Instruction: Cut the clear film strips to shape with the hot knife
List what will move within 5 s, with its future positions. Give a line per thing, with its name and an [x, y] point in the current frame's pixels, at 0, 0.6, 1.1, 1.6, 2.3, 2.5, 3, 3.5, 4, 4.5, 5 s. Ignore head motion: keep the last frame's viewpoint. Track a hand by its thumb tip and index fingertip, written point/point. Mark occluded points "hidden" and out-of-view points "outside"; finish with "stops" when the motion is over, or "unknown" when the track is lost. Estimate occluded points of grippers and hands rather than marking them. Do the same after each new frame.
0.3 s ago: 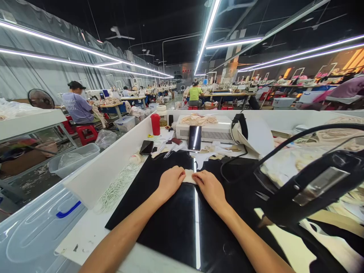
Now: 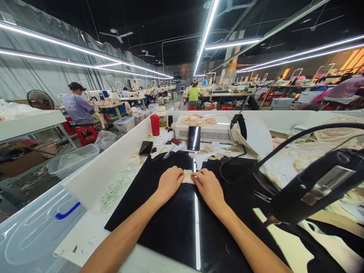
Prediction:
clear T-shaped film piece: hidden hidden [293, 250] [293, 250] [293, 250] [293, 250] [295, 251] [305, 250] outside outside [228, 242]
left hand: [182, 175]/[183, 178] [192, 179]/[191, 181] [268, 267]/[266, 269] [279, 269]/[279, 270] outside/[288, 269] [283, 272]/[289, 267] outside/[287, 270] outside/[285, 269] [280, 272]/[286, 270] [286, 253]/[279, 260] [225, 224]/[216, 227]
right hand: [194, 176]/[192, 178] [275, 269]/[262, 264] outside outside outside outside outside [319, 246]/[311, 248] outside [320, 265]/[299, 263] [253, 249]/[247, 253]

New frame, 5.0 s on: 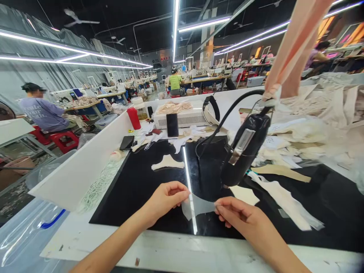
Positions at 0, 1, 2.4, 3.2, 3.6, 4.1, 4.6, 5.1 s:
clear T-shaped film piece: [196, 206] [183, 201] stops
clear T-shaped film piece: hidden hidden [283, 192] [306, 190] [311, 194] outside [317, 221] [229, 217]
left hand: [192, 193]/[188, 197] [175, 185]/[177, 186] [177, 190]/[179, 189] [179, 190]/[182, 189] [242, 206]/[271, 204] [258, 202]/[281, 205] [290, 220]/[289, 212] [223, 209]/[219, 214]
right hand: [216, 207]/[214, 211] [211, 207]/[209, 209] [275, 174]/[276, 182] [326, 173]/[319, 179] [332, 180]/[324, 188] outside [327, 197]/[315, 203] [250, 199]/[247, 201]

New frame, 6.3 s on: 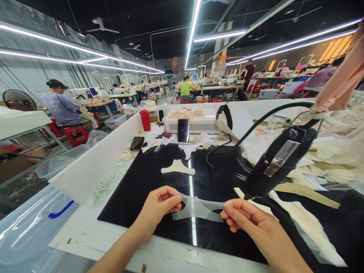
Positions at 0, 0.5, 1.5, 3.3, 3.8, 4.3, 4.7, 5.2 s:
clear T-shaped film piece: [198, 204] [199, 202] [196, 204] [197, 210] [190, 224] [186, 229] [194, 236] [201, 233]
left hand: [184, 196]/[177, 201] [180, 195]/[174, 207] [179, 196]/[174, 199] [175, 198]/[169, 204] [172, 196]/[167, 200] [173, 199]/[171, 208] [181, 224]/[183, 230] [190, 215]/[190, 212]
right hand: [226, 205]/[222, 213] [223, 202]/[227, 223] [223, 208]/[221, 215] [226, 216]/[234, 231] [216, 244]/[221, 263] unknown

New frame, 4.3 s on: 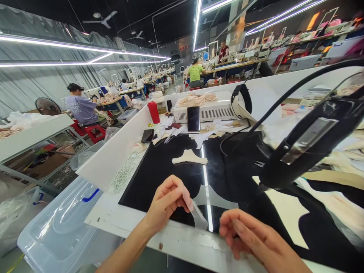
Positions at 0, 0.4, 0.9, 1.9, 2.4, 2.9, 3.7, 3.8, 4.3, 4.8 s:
clear T-shaped film piece: [197, 215] [205, 221] [211, 219] [207, 193] [206, 194] [206, 194] [208, 194] [210, 194] stops
left hand: [183, 187]/[182, 196] [192, 211]/[194, 217] [201, 202]/[202, 200] [204, 190]/[201, 190] [206, 194]/[205, 201] [204, 194]/[203, 199] [204, 195]/[206, 198] [207, 199]/[211, 199] [211, 200]/[213, 195] [212, 200]/[214, 195]

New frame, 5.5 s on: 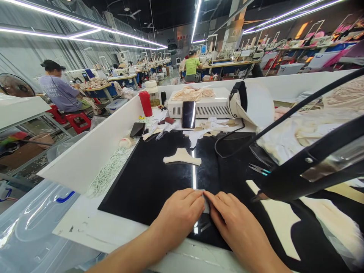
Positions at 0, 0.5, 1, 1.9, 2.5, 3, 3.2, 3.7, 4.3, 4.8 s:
clear T-shaped film piece: [205, 203] [209, 209] stops
black corded hot knife: [318, 161] [318, 161] [339, 152] [263, 151] [260, 150] [252, 148] [251, 149] [248, 149] [337, 179] [337, 183]
left hand: [202, 206]/[206, 204] [210, 213]/[207, 202] [215, 222]/[208, 206] [217, 222]/[209, 206] [217, 223]/[209, 205] [216, 221]/[208, 205] [217, 222]/[208, 207] [215, 222]/[208, 207] stops
right hand: [212, 204]/[204, 194] [227, 215]/[217, 198] [302, 161]/[302, 140] [220, 159]/[239, 152] [222, 156]/[239, 151] [217, 156]/[232, 150] [216, 156]/[232, 149] [217, 155]/[232, 148] [276, 183]/[292, 167] [274, 186]/[290, 172]

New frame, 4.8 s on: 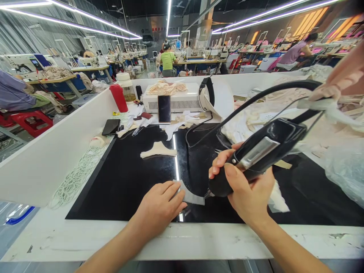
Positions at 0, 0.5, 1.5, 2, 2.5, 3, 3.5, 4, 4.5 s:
black corded hot knife: [260, 154] [263, 159] [185, 151] [186, 153] [184, 156] [182, 156] [187, 158] [194, 153] [218, 142]
left hand: [186, 203]/[185, 194] [185, 203]/[185, 193] [161, 209]/[159, 203] [161, 207]/[159, 205] [157, 212]/[160, 208] [156, 213]/[160, 209] [152, 210]/[156, 208] [154, 211]/[160, 205] [169, 197]/[178, 182]
right hand: [223, 163]/[234, 151] [227, 170]/[237, 156] [157, 168]/[170, 150] [156, 171]/[170, 152] [155, 173]/[170, 154] [152, 170]/[167, 155] [157, 177]/[169, 159] [162, 169]/[175, 153] [186, 152]/[201, 139]

